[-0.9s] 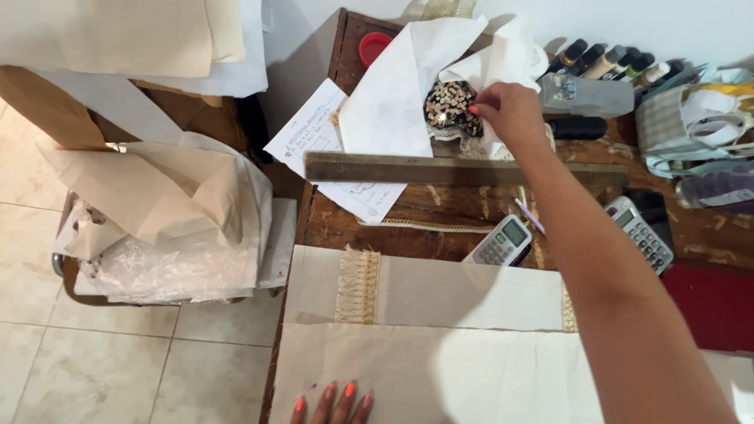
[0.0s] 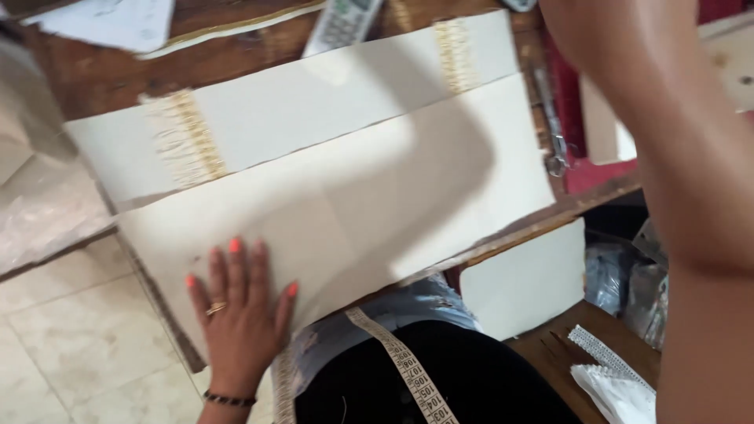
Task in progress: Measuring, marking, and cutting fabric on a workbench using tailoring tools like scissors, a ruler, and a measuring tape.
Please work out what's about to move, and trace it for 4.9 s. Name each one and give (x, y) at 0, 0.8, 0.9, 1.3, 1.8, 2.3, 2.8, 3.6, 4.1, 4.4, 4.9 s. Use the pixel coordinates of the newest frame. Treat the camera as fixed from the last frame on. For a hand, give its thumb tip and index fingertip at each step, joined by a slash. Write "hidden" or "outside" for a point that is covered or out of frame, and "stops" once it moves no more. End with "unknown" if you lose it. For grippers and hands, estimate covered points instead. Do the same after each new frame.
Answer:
cream fabric panel: (342, 212) (342, 212) (342, 212) (342, 212) (342, 212) (342, 212) (342, 212) (361, 198) (368, 178) (383, 180) (385, 182)
small sewing pin: hidden (550, 204) (546, 206) (528, 211) (525, 212) (518, 210) (523, 208) (518, 201) (520, 205) stops
left hand: (295, 287)/(258, 244) (532, 204)/(550, 165) (533, 205)/(552, 166) (536, 202)/(549, 182) (536, 204)/(547, 185) (536, 207)/(548, 186) (530, 216)/(528, 192) (529, 208)/(528, 197) (517, 207)/(513, 200) (524, 207)/(521, 199) (526, 212)/(532, 198)

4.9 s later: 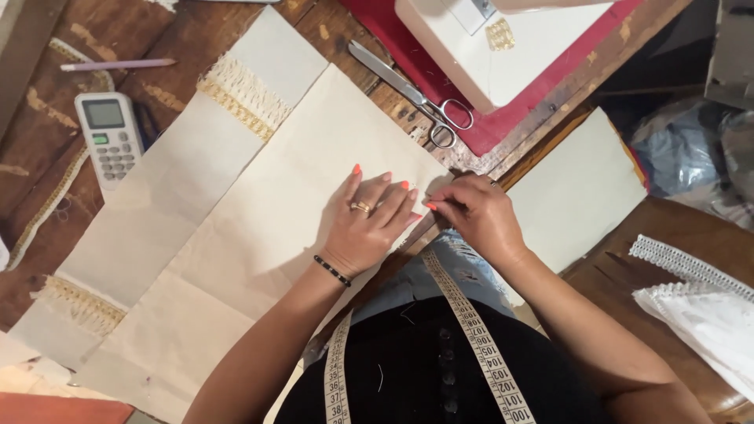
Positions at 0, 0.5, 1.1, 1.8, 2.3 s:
cream fabric panel: (257, 250) (259, 280) stops
left hand: (419, 211)/(416, 195) (415, 211)/(409, 198) (322, 237)/(274, 201) (273, 268)/(211, 246) (190, 344)/(122, 343)
right hand: (431, 201)/(434, 197) (424, 200)/(428, 192) (309, 231)/(280, 192) (325, 186)/(303, 122) (315, 204)/(304, 123)

